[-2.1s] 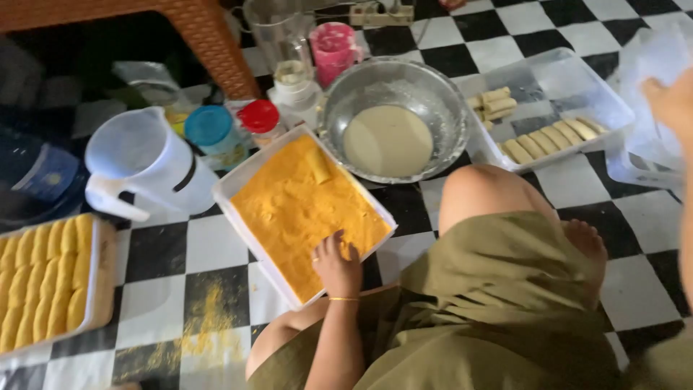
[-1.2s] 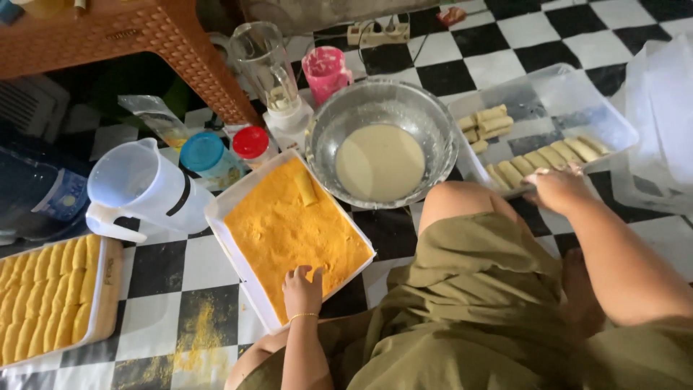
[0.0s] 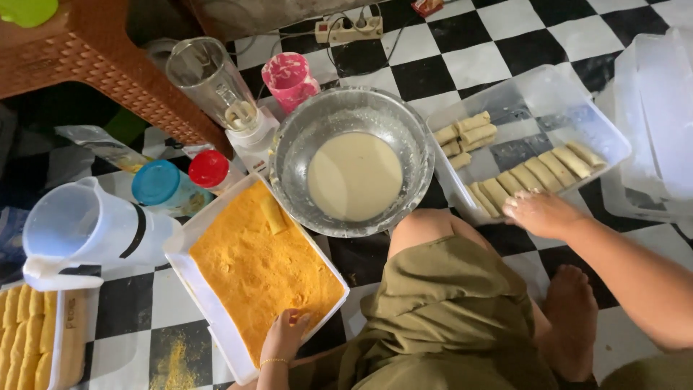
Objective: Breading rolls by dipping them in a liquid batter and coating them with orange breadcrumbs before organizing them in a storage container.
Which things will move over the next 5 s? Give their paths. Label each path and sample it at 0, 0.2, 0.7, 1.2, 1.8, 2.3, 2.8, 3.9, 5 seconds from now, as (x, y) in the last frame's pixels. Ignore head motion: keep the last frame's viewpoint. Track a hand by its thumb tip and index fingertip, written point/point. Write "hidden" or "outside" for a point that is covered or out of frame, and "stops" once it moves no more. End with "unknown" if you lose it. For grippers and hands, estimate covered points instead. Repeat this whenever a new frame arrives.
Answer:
clear plastic container: (528, 144) (539, 168) stops
bunch of pale rolls: (476, 130) (476, 130) (484, 154) (484, 153) (501, 152) (369, 170) (372, 168) stops
bunch of pale rolls: (452, 146) (452, 146) (452, 146) (452, 146) (452, 146) (452, 146) (452, 146) (462, 160) (336, 194)
left hand: (306, 314)/(299, 314) (298, 309)/(291, 310) (285, 307)/(283, 309) (287, 306)/(288, 311) (284, 308)/(285, 314) (288, 310)/(286, 314) (287, 306)/(287, 310) (286, 305)/(289, 313) (283, 306)/(283, 312)
right hand: (512, 219)/(516, 217) (534, 237)/(537, 240) (490, 140)/(495, 149) (482, 140)/(495, 143) (504, 140)/(515, 138) (370, 151)/(381, 146) (373, 169)/(382, 146) (451, 161)/(462, 155) (334, 184)/(330, 171)

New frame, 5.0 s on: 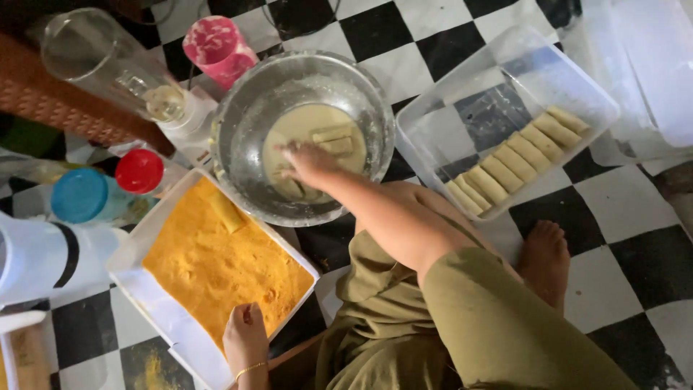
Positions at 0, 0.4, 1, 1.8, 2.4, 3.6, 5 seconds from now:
filled crepe roll: hidden (325, 167) (325, 167) (325, 167) (329, 165) (267, 281) (207, 260)
filled crepe roll: hidden (309, 173) (309, 173) (309, 173) (309, 173) (309, 173) (301, 197)
left hand: (254, 306)/(256, 312) (258, 302)/(259, 308) (258, 305)/(264, 308) (265, 306)/(269, 310) (281, 295)/(272, 294) (280, 265)/(283, 265) (242, 255)/(212, 261)
right hand: (289, 168)/(283, 155) (517, 104)/(538, 100) (519, 123)/(552, 96) (479, 94)/(486, 74) (323, 149)/(328, 150) (269, 261)/(269, 255) (293, 198)/(297, 193)

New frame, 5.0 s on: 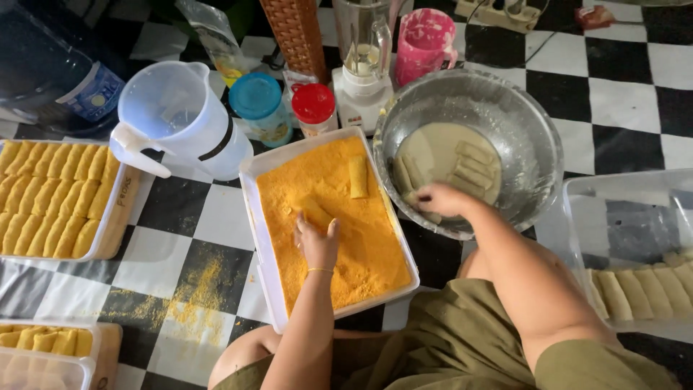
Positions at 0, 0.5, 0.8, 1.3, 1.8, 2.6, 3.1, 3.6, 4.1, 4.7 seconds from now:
filled crepe roll: (424, 206) (439, 188) (404, 196) (358, 239) (364, 237) (307, 192) stops
filled crepe roll: (466, 185) (466, 185) (466, 185) (464, 184) (454, 183) (374, 246) (370, 252) (363, 233) (326, 194) (326, 194)
filled crepe roll: (472, 175) (472, 175) (472, 175) (472, 175) (472, 175) (472, 175) (455, 178) (471, 170) (366, 262) (362, 257)
filled crepe roll: (476, 165) (476, 165) (476, 165) (476, 165) (476, 165) (476, 165) (476, 165) (476, 165) (476, 165) (459, 163)
left hand: (340, 225)/(311, 215) (382, 274)/(368, 247) (361, 270)/(350, 266) (364, 253)/(349, 242) (370, 239)/(361, 230) (352, 234)/(353, 245) (364, 238)/(354, 239) (371, 251)/(361, 241) (359, 237)/(355, 247) (355, 232)/(353, 236)
right hand: (420, 202)/(420, 200) (431, 155)/(423, 178) (404, 216)/(390, 182) (468, 180)/(466, 181) (453, 182)/(457, 183) (390, 222)/(386, 221) (461, 179)/(459, 179) (464, 147)/(471, 150) (397, 203)/(392, 205) (459, 170)/(469, 165)

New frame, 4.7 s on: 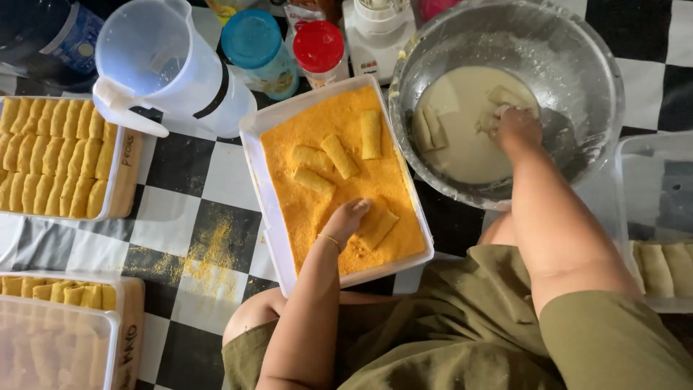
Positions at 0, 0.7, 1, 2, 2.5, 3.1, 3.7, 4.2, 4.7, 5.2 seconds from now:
filled crepe roll: (377, 227) (342, 142) stops
filled crepe roll: (493, 122) (465, 115) (386, 222) (386, 214) (306, 172) stops
filled crepe roll: (509, 100) (509, 100) (509, 100) (526, 91) (385, 224) (376, 229) (360, 144) stops
filled crepe roll: (435, 128) (435, 128) (435, 128) (435, 128) (435, 128) (436, 132) (489, 94) (385, 220) (379, 210) (327, 164)
filled crepe roll: (422, 130) (422, 130) (422, 130) (422, 130) (422, 130) (422, 130) (422, 130) (429, 124) (434, 119) (496, 121)
left hand: (369, 201)/(368, 204) (386, 241)/(367, 226) (365, 192)/(366, 204) (386, 225)/(378, 212) (376, 208)/(370, 213) (375, 195)/(376, 205) (374, 213)/(354, 198) (391, 231)/(376, 220) (383, 198)/(383, 193) (359, 194)/(345, 185)
right hand: (492, 130)/(505, 124) (460, 141)/(462, 93) (393, 207)/(386, 210) (526, 87)/(526, 76) (401, 198)/(394, 193) (438, 125)/(443, 123) (473, 121)/(500, 71) (416, 132)/(417, 128) (441, 114)/(441, 117) (475, 126)/(496, 95)

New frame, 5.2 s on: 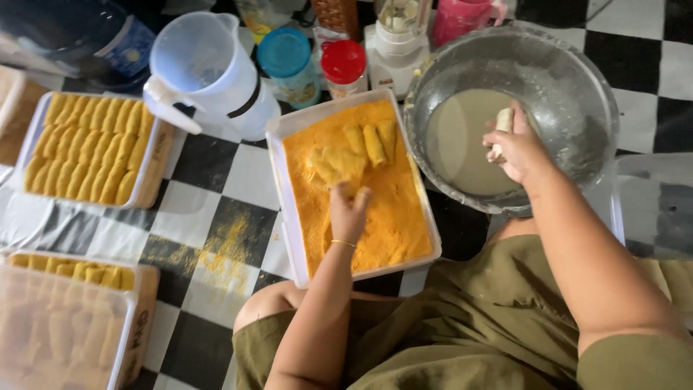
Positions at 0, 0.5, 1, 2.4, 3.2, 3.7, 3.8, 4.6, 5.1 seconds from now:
filled crepe roll: (501, 133) (351, 192) stops
left hand: (371, 195)/(358, 187) (385, 229)/(387, 226) (354, 218)/(334, 222) (312, 182)/(313, 184) (396, 222)/(393, 207) (389, 242)/(375, 220) (392, 240)/(376, 221) (376, 224)/(360, 206) (339, 241)/(328, 225)
right hand: (482, 137)/(502, 110) (416, 189)/(417, 190) (485, 144)/(484, 141) (478, 150)/(477, 145) (472, 152)/(471, 147) (623, 138)/(626, 126) outside outside outside

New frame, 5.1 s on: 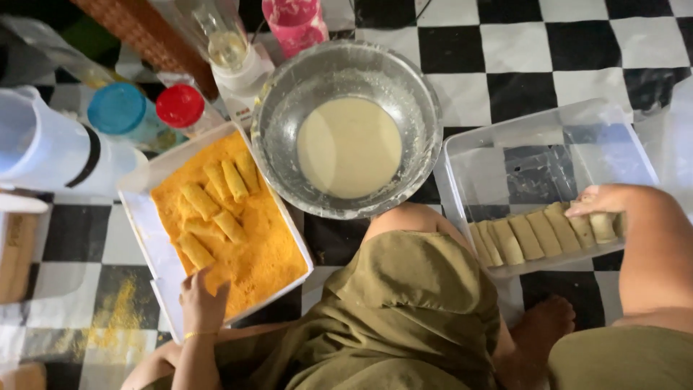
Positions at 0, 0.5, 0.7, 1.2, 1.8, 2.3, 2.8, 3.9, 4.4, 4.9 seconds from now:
clear plastic container: (550, 186) (550, 186) (550, 186) (550, 186) (550, 186) (550, 186) (542, 182) (456, 188) stops
bunch of pale rolls: (599, 222) (587, 217) (587, 221) (607, 207) (376, 138) (333, 146) stops
bunch of pale rolls: (544, 233) (544, 233) (544, 233) (544, 233) (544, 233) (544, 233) (544, 233) hidden hidden (437, 126)
left hand: (222, 280)/(209, 266) (219, 278)/(211, 274) (219, 279)/(213, 274) (222, 278)/(219, 273) (233, 271)/(227, 265) (234, 273)/(230, 268) (235, 274)/(230, 269) outside outside (189, 225)/(189, 216)
right hand: (563, 213)/(581, 203) (577, 235)/(574, 204) (589, 242)/(574, 203) (612, 212)/(620, 191) (389, 146)/(381, 119) (408, 124)/(420, 97) (555, 240)/(578, 225) (504, 194)/(523, 186) unknown

